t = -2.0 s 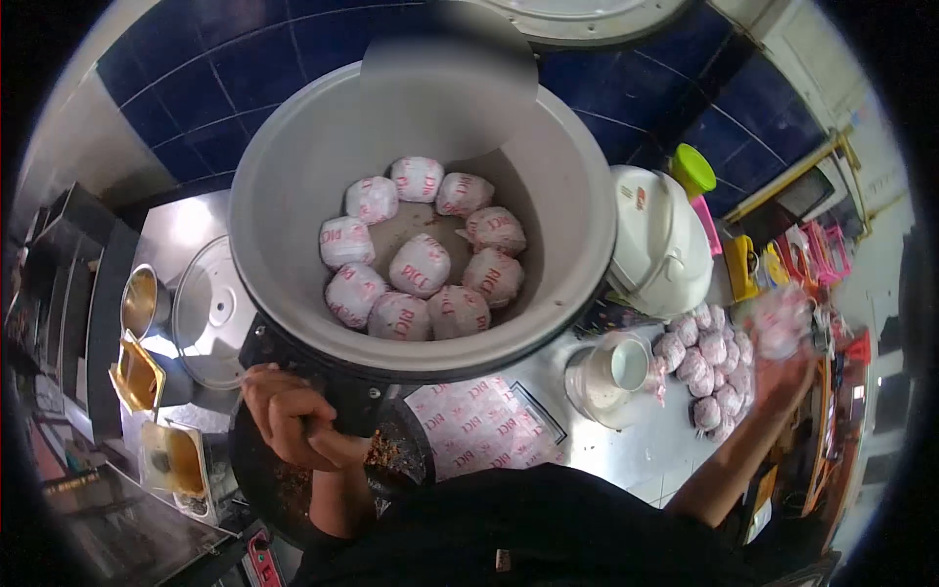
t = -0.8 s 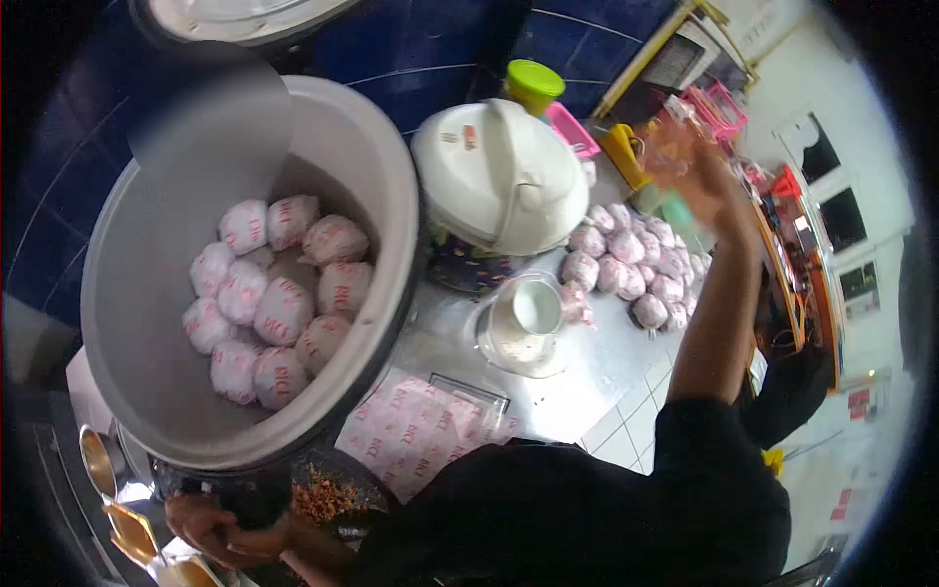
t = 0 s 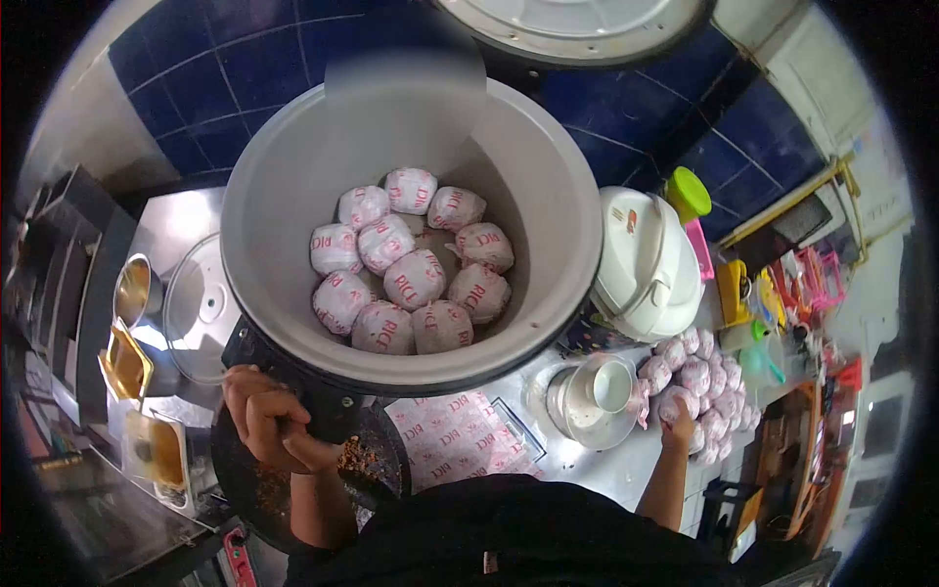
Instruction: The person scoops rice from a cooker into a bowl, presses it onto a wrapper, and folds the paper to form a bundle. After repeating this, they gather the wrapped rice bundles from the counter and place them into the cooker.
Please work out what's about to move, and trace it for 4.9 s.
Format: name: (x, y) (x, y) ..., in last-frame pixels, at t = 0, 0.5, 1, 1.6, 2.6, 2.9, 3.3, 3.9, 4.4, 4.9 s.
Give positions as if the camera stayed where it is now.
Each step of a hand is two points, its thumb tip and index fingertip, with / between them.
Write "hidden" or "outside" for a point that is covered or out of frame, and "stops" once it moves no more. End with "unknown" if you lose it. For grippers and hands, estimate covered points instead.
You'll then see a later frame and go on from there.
paper-wrapped rice bundle: (676, 405) (516, 145) (450, 239) (445, 244) hidden hidden hidden (439, 244) stops
paper-wrapped rice bundle: hidden hidden hidden hidden (700, 436) (697, 436) (718, 444) (751, 462) (328, 290) (335, 295)
paper-wrapped rice bundle: (694, 376) (694, 376) (694, 376) (694, 376) (694, 376) (694, 376) (701, 385) outside (211, 496) (153, 278)
left hand: (296, 423)/(292, 410) (307, 417)/(299, 408) (314, 417)/(308, 413) (311, 418)/(305, 414) (572, 448)/(557, 449) (699, 427)/(716, 399) (712, 403)/(720, 374) outside/(390, 586) (206, 530)/(194, 439) (177, 240)/(129, 262)
right hand: (678, 396)/(684, 403) (611, 184)/(593, 114) (468, 243)/(448, 245) (440, 231)/(432, 220) (685, 440)/(710, 424) (685, 437)/(707, 424) (722, 441)/(719, 429) (792, 469)/(713, 389) (336, 322)/(354, 279) (153, 248)/(186, 230)

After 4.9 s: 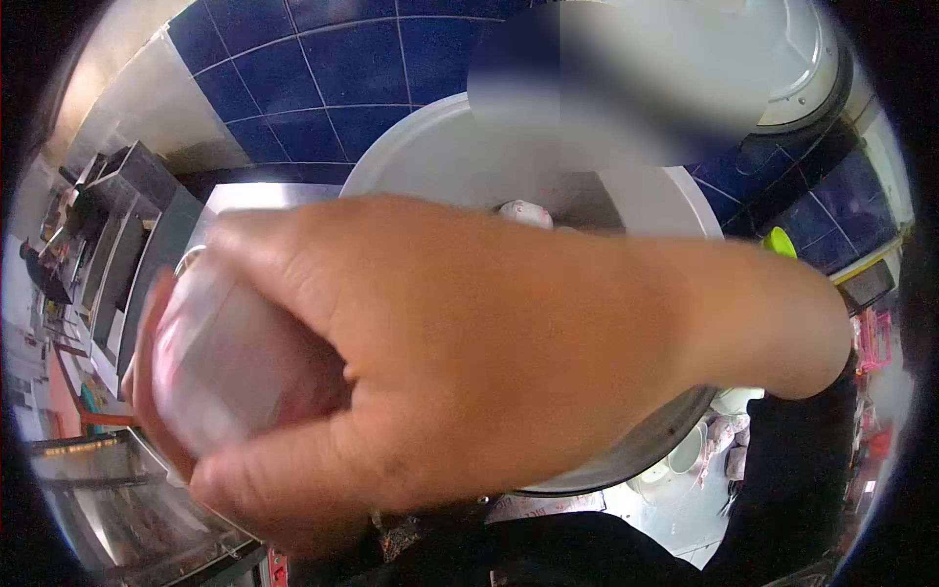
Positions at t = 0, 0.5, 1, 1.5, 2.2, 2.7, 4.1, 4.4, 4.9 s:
paper-wrapped rice bundle: (242, 360) (434, 290) stops
paper-wrapped rice bundle: hidden hidden hidden (737, 459) (791, 480) (630, 282) (458, 231) stops
paper-wrapped rice bundle: (703, 456) (703, 456) (703, 456) (711, 455) (690, 547) (539, 566) (505, 203) stops
left hand: (278, 320)/(197, 312) (426, 450)/(329, 411) (401, 460)/(320, 438) (722, 496)/(742, 478) (715, 559)/(730, 530) outside/(571, 559) (502, 526)/(436, 502) outside (752, 559)/(771, 545)
right hand: (279, 415)/(311, 343) (417, 283)/(424, 272) (848, 422)/(865, 356) (730, 470)/(747, 451) (810, 485)/(805, 463) (634, 334)/(606, 210) (501, 211)/(516, 201) (730, 244)/(713, 174) (763, 491)/(787, 474)

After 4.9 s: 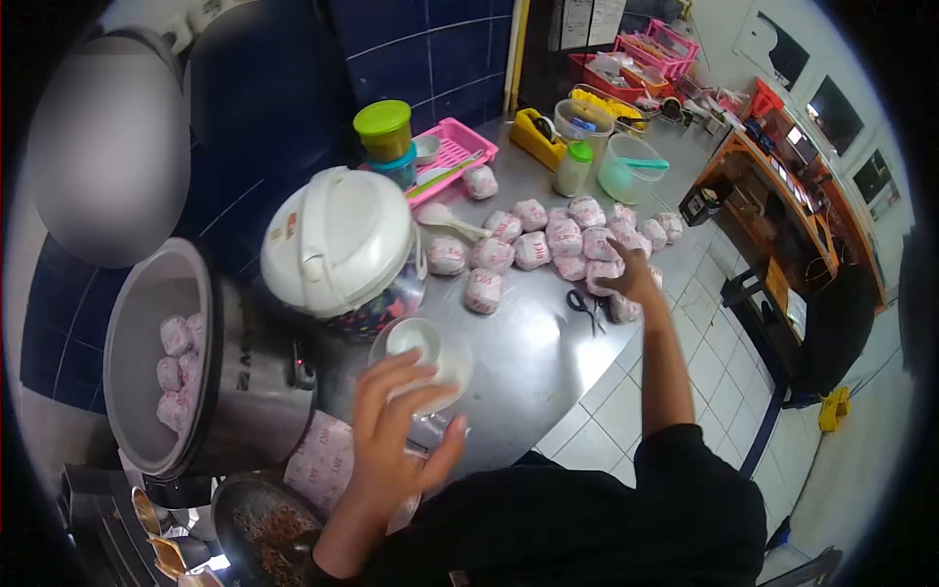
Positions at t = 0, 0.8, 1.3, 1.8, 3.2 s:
paper-wrapped rice bundle: (631, 247) (614, 216) (132, 379) (219, 431) hidden
paper-wrapped rice bundle: (483, 291) (521, 346) (256, 566) (173, 556) hidden
left hand: (451, 418)/(441, 387) (523, 353)/(509, 316) (229, 583)/(238, 534) (162, 576)/(152, 530) (189, 533)/(149, 516)
right hand: (597, 278)/(610, 237) (638, 212)/(619, 205) (135, 403)/(122, 362) (212, 425)/(196, 416) (310, 216)/(264, 159)

